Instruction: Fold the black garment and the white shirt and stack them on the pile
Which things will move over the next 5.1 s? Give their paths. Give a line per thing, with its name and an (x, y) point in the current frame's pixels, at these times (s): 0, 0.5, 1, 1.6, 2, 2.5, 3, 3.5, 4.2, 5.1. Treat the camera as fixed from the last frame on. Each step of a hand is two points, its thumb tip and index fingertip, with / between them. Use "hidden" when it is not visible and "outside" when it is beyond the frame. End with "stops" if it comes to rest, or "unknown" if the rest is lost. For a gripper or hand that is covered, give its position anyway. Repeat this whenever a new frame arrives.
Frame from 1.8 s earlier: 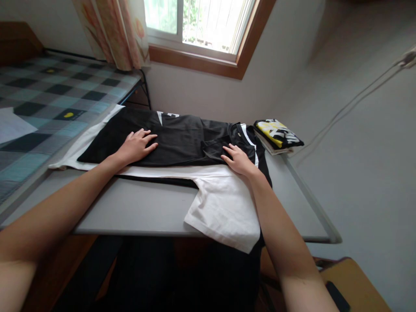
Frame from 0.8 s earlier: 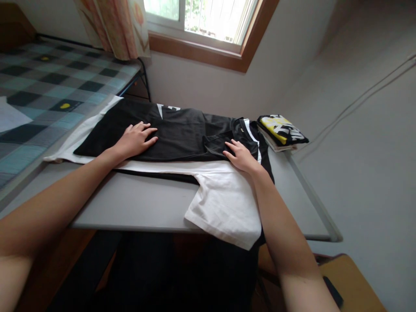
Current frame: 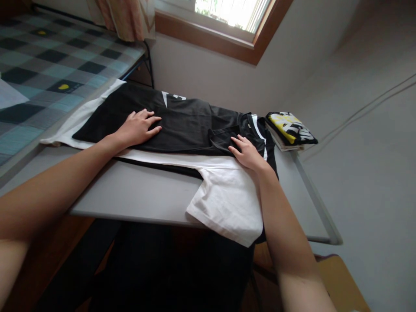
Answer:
left hand: (160, 127)/(161, 119) (161, 127)/(161, 118) (161, 127)/(162, 119) (162, 128)/(162, 119) (161, 128)/(163, 119) (163, 129)/(163, 119) (164, 128)/(157, 135) (164, 128)/(162, 123) (161, 128)/(162, 118) (161, 127)/(161, 118)

